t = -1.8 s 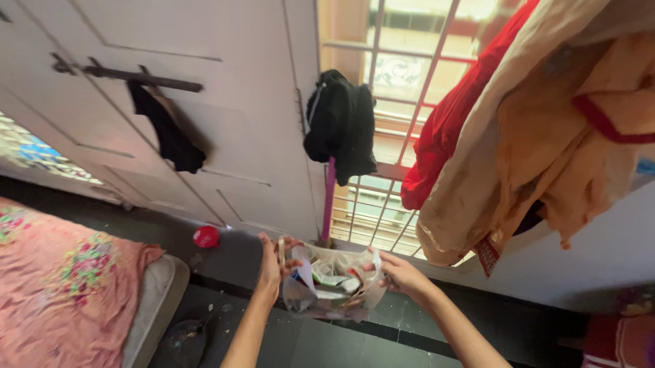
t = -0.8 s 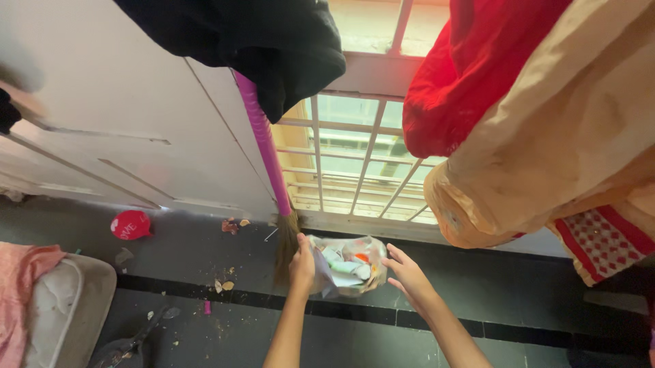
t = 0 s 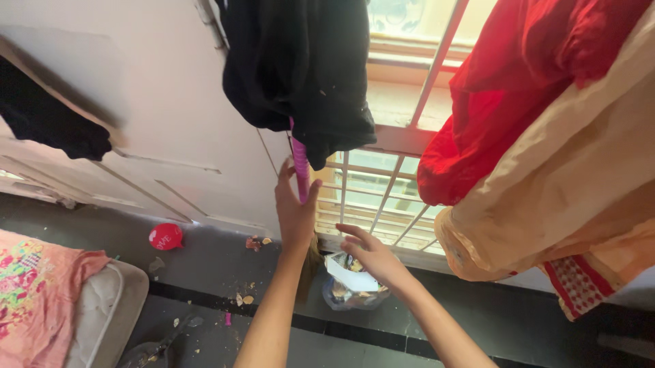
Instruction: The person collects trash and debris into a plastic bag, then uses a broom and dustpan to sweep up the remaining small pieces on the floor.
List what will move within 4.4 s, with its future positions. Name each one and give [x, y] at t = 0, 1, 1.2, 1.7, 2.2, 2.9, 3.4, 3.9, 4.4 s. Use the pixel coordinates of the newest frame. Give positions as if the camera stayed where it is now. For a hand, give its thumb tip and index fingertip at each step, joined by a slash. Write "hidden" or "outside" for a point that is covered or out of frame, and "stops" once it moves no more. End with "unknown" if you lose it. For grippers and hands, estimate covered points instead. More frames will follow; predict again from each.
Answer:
pink-handled grass broom: [302, 189] [224, 262] [179, 273] outside outside outside outside outside outside
left hand: [322, 181]/[289, 160] [219, 237]/[223, 224] [166, 291]/[172, 271] outside outside/[33, 321] outside outside outside outside
right hand: [345, 245]/[341, 227] [254, 236]/[252, 231] [224, 268]/[212, 293] outside outside outside outside outside outside

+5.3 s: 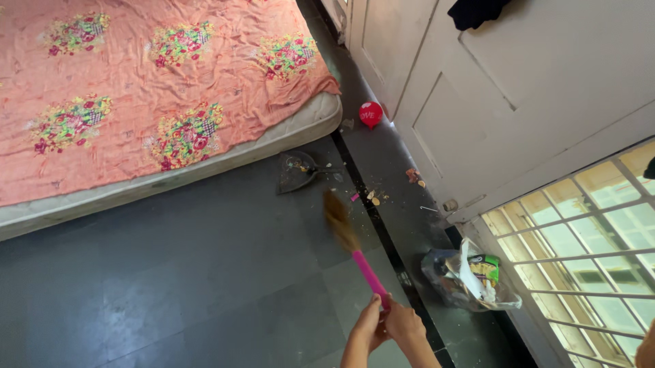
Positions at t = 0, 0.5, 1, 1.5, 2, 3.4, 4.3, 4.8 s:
pink-handled grass broom: [361, 262] [363, 276] [406, 275] [437, 308] [451, 299] [437, 259] [406, 244] [405, 229]
left hand: [375, 296]/[390, 301] [378, 300]/[392, 309] [413, 331]/[416, 302] [417, 345]/[426, 317] [421, 337]/[432, 316] [390, 262]/[395, 261] [389, 254]/[395, 247] [395, 214]/[390, 211]
right hand: [390, 305]/[387, 298] [401, 333]/[392, 308] [447, 336]/[437, 305] [450, 324]/[462, 330] [492, 342]/[469, 317] [435, 329]/[448, 320] [402, 307]/[411, 303] [400, 266]/[397, 271]

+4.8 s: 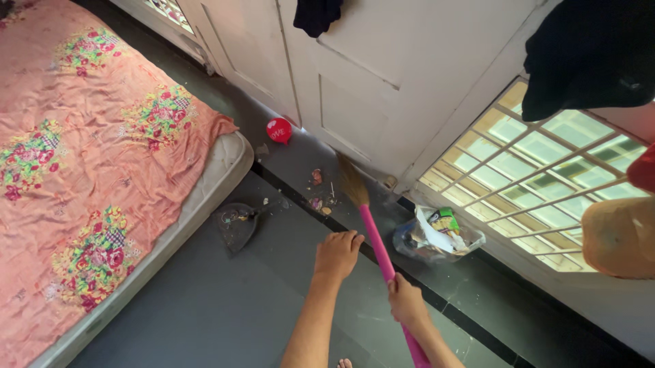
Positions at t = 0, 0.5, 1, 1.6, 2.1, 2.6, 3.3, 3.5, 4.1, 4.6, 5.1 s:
pink-handled grass broom: [376, 240] [365, 216] [337, 194] [324, 161] [347, 153] [333, 159] [349, 198] [362, 208] [372, 252] [363, 276] [309, 284]
small red balloon: [278, 130] [278, 130] [278, 130] [248, 105] [240, 112] stops
pile of peels and scraps: [321, 196] [321, 196] [321, 196] [321, 196] [321, 196] [321, 196] [314, 200] [310, 199] stops
left hand: [360, 235]/[353, 232] [327, 221]/[321, 219] [318, 203]/[319, 207] [314, 198]/[314, 203] [321, 206]/[321, 212] [338, 196]/[336, 203] [344, 199]/[342, 205] [339, 203]/[335, 207] [298, 227]/[296, 229] [323, 243]/[320, 241] [294, 255]/[298, 253]
right hand: [390, 279]/[390, 283] [391, 261]/[393, 252] [357, 221]/[357, 212] [343, 182]/[346, 178] [419, 175]/[405, 159] [364, 181]/[362, 171] [400, 242]/[394, 223] [396, 260]/[396, 245] [379, 300]/[390, 284] [342, 321]/[349, 317] [297, 324]/[302, 322]

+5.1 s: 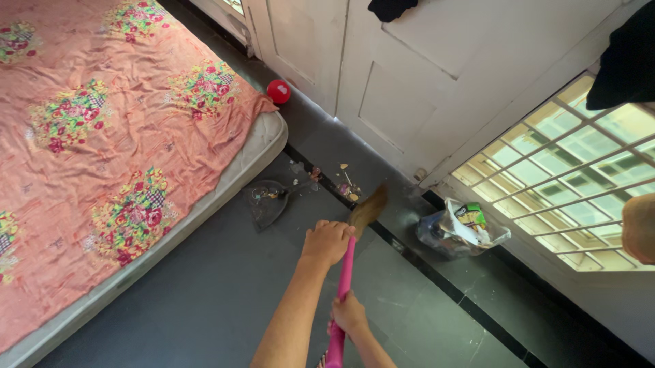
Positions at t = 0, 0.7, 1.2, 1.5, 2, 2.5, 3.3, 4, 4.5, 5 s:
pink-handled grass broom: [348, 264] [348, 263] [334, 231] [325, 226] [347, 194] [338, 187] [344, 195] [330, 280] [326, 260] [304, 263]
dark grey dustpan: [269, 201] [269, 201] [269, 201] [269, 201] [269, 201] [269, 201] [254, 210] [277, 164] [267, 168] [253, 178]
pile of peels and scraps: [341, 186] [314, 175] stops
left hand: [349, 230]/[348, 230] [340, 235]/[338, 236] [330, 240]/[328, 240] [338, 255]/[333, 251] [336, 209]/[338, 207] [301, 193]/[300, 190] [284, 193]/[280, 203] [285, 196]/[278, 187] [271, 205]/[262, 195] [261, 213]/[251, 206]
right hand: [337, 301]/[340, 299] [344, 310]/[352, 298] [342, 329]/[352, 311] [336, 317]/[342, 302] [349, 214]/[355, 210] [344, 213]/[350, 206] [365, 236]/[369, 223] [367, 287]/[363, 268] [354, 287]/[342, 267] [324, 282]/[316, 263]

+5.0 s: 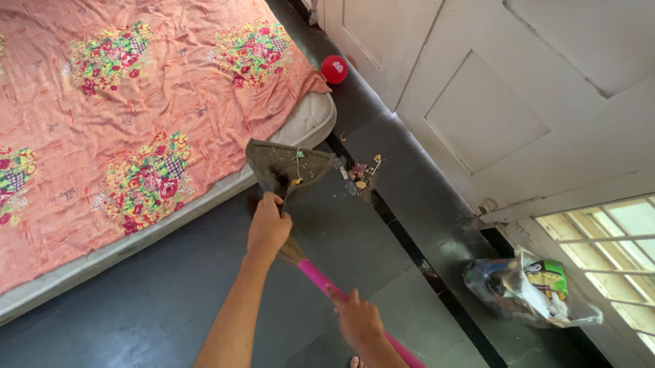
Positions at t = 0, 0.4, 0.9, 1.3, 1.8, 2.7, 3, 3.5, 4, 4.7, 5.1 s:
pink-handled grass broom: [319, 279] [355, 245] [383, 293] [430, 225] [428, 237] [393, 158] [406, 180] [414, 184] [402, 185] [424, 225] [399, 259]
dark grey dustpan: [288, 171] [287, 176] [304, 179] [311, 189] [323, 215] [325, 208] [328, 206] [318, 209] [319, 212] [318, 212] [313, 213]
pile of peels and scraps: [360, 175] [358, 170] [371, 165] [371, 165] [371, 165] [371, 165] [356, 174] [358, 166] [357, 181] [358, 180] [320, 209]
left hand: [286, 214]/[277, 202] [278, 223]/[273, 210] [294, 226]/[289, 212] [302, 233]/[299, 220] [311, 252]/[308, 242] [314, 240]/[309, 233] [316, 239]/[311, 232] [305, 241]/[303, 235] [303, 245]/[301, 238] stops
right hand: [337, 308]/[333, 283] [356, 271]/[357, 253] [424, 337]/[403, 311] [453, 284]/[462, 262] [436, 269]/[442, 255] [414, 191]/[417, 173] [457, 220]/[448, 200] [457, 226]/[453, 207] [461, 226]/[450, 209] [471, 282]/[470, 259] [466, 315]/[455, 293]

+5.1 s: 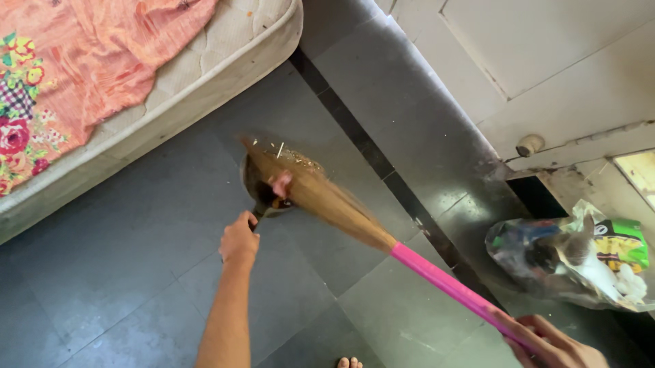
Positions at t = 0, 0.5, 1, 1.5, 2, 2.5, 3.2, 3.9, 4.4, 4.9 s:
pink-handled grass broom: [402, 252] [427, 209] [412, 250] [411, 243] [431, 170] [400, 171] [409, 178] [437, 254] [447, 227] [493, 53]
dark grey dustpan: [273, 181] [282, 181] [271, 190] [282, 187] [283, 190] [286, 192] [288, 192] [281, 206] [285, 190] [317, 132]
pile of peels and scraps: [285, 176] [292, 173] [281, 194] [287, 188] [292, 192] [296, 192] [300, 193] [294, 209] [297, 190] [322, 136]
left hand: [257, 236]/[252, 224] [253, 241]/[252, 228] [253, 245]/[251, 232] [251, 245]/[252, 233] [248, 241]/[253, 236] [249, 239]/[254, 236] [252, 242]/[257, 238] [252, 257]/[257, 251] [253, 261]/[250, 246] [249, 231]/[247, 207]
right hand: [510, 345]/[491, 310] [508, 291]/[510, 255] [519, 344]/[514, 315] [470, 333]/[466, 300] [510, 266]/[507, 226] [462, 231]/[466, 213] [470, 225]/[469, 197] [516, 320]/[505, 281] [516, 317]/[520, 278] [608, 61]/[640, 7]

